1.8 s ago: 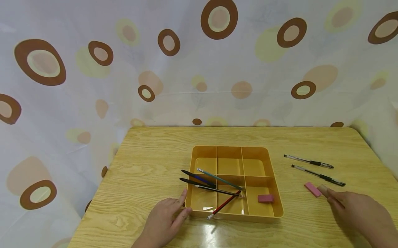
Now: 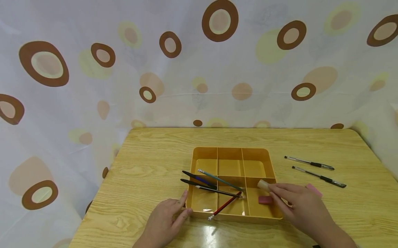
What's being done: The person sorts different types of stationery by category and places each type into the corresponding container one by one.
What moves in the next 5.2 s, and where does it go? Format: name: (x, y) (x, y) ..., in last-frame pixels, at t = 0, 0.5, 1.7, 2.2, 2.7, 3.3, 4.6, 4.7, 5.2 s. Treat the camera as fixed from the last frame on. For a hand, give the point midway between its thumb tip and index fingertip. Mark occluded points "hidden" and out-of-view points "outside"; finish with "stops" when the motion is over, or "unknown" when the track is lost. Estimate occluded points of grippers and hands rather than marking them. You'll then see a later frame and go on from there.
tan eraser: (265, 185) (258, 189) (256, 209) stops
pink eraser: (314, 190) (314, 190) (314, 190) (314, 190) (314, 190) (314, 191) (313, 190) (313, 190) (307, 187)
right hand: (270, 188) (263, 191) (282, 187) (306, 190) (314, 194) (315, 194) (314, 192) (314, 192) (310, 189)

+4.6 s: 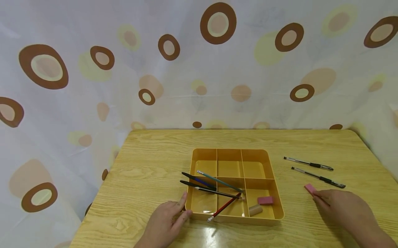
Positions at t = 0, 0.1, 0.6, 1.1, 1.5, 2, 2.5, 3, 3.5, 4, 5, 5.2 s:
pink eraser: (312, 191) (312, 191) (306, 187) (291, 184) (272, 189) (256, 199) (262, 205) (265, 208) stops
right hand: (313, 193) (314, 192) (310, 190) (296, 188) (277, 193) (260, 200) (264, 194) (290, 180) (317, 181) (329, 181) stops

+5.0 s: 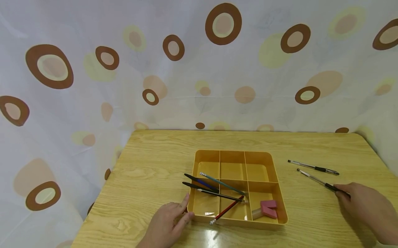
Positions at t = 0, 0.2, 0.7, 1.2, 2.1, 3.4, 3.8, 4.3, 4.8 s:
black gel pen with clear barrel: (324, 183) (324, 181) (309, 171) (284, 174) (271, 178) stops
right hand: (335, 188) (335, 186) (322, 174) (299, 175) (282, 176) (291, 170) (316, 167) (329, 170) (328, 173)

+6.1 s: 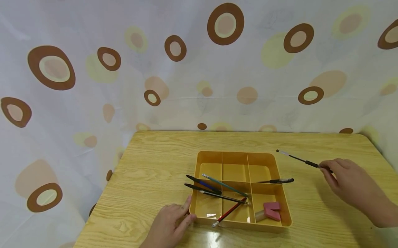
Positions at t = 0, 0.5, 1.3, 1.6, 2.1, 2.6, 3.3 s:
black gel pen with clear barrel: (304, 161) (282, 172) (275, 178) stops
right hand: (319, 166) (301, 173) (292, 176) (290, 174) (290, 176) (293, 174) (296, 200)

